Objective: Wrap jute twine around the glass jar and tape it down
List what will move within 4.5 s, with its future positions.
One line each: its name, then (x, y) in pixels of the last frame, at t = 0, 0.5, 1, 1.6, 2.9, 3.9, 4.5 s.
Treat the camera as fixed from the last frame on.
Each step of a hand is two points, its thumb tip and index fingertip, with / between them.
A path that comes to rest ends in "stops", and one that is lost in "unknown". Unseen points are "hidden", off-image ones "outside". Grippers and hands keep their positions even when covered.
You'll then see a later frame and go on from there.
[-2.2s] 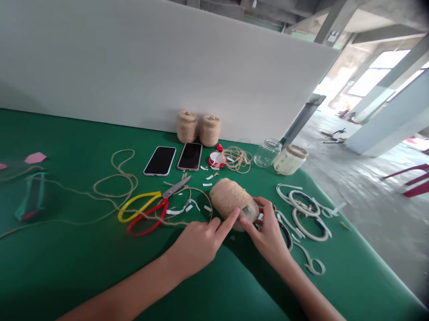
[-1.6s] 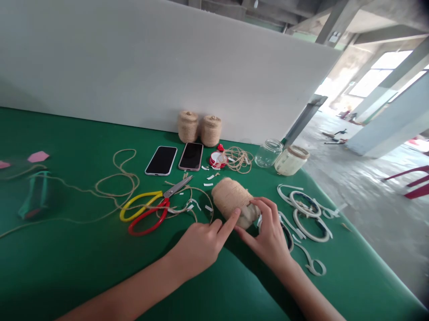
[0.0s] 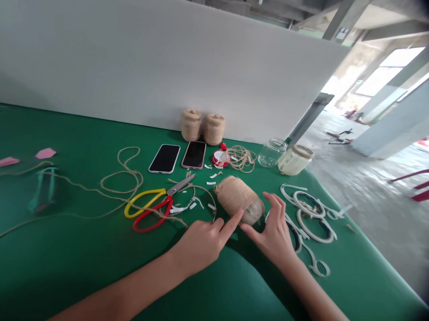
jute twine strand with frayed end: (129, 202) (128, 204) (132, 204) (133, 209) (138, 213) (141, 220) (143, 217)
right hand: (242, 222)/(261, 196) (246, 216)/(259, 199) (241, 224)/(259, 197) (245, 217)/(258, 198) (239, 229)/(256, 200) (242, 228)/(253, 205) (245, 220)/(260, 202)

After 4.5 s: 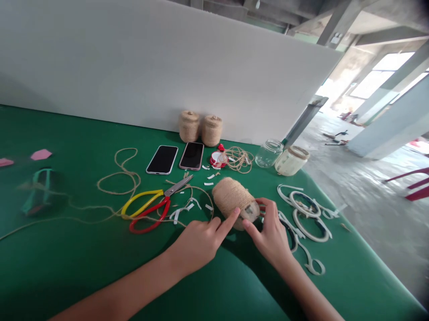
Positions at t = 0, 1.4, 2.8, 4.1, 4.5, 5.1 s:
jute twine strand with frayed end: (139, 218) (142, 222) (141, 223) (144, 228) stops

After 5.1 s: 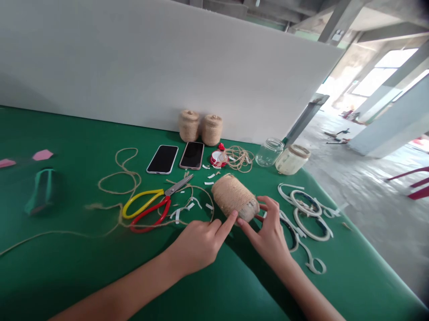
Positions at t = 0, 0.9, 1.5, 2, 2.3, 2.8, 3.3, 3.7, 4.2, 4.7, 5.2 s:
jute twine strand with frayed end: (147, 226) (146, 227) (146, 227) (146, 228) (147, 225) (148, 226) (152, 229) (153, 228) (156, 230) (160, 229) (160, 229)
right hand: (242, 219)/(255, 199) (240, 225)/(243, 207) (243, 223)/(237, 210) (240, 225)/(249, 201) (242, 219)/(254, 197) (241, 220)/(254, 198) (240, 221)/(256, 202) (238, 226)/(249, 204) (238, 223)/(253, 203) stops

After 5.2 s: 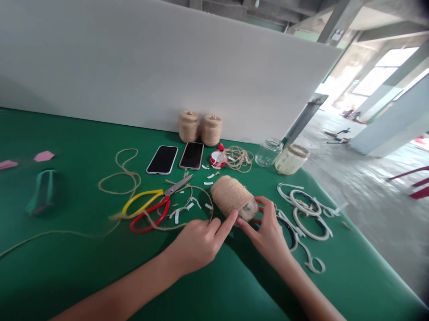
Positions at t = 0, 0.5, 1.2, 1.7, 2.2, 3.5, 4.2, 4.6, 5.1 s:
jute twine strand with frayed end: (160, 228) (160, 229) (160, 236) (164, 229) (166, 228) (178, 218) (178, 226) (176, 235) (165, 244)
right hand: (240, 218)/(253, 201) (240, 219)/(253, 201) (236, 224)/(250, 202) (235, 227)/(254, 201) (238, 225)/(247, 203) (236, 224)/(250, 204) (239, 223)/(251, 203) (241, 219)/(253, 201) (237, 226)/(252, 202)

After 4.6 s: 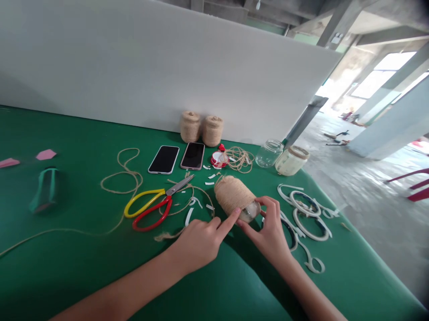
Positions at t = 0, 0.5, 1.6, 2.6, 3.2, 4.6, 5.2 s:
jute twine strand with frayed end: (178, 235) (168, 243) (228, 216) (237, 212) (236, 212) hidden hidden
left hand: (212, 231)/(238, 211) (211, 230)/(236, 211) (220, 224)/(230, 201) (222, 229)/(234, 216) (221, 231)/(234, 216) (217, 231)/(237, 211) (218, 231)/(239, 212)
right hand: (242, 219)/(255, 201) (238, 226)/(253, 202) (243, 219)/(254, 202) (244, 216)/(256, 202) (238, 226)/(255, 202) (236, 229)/(247, 205) (239, 222)/(252, 204)

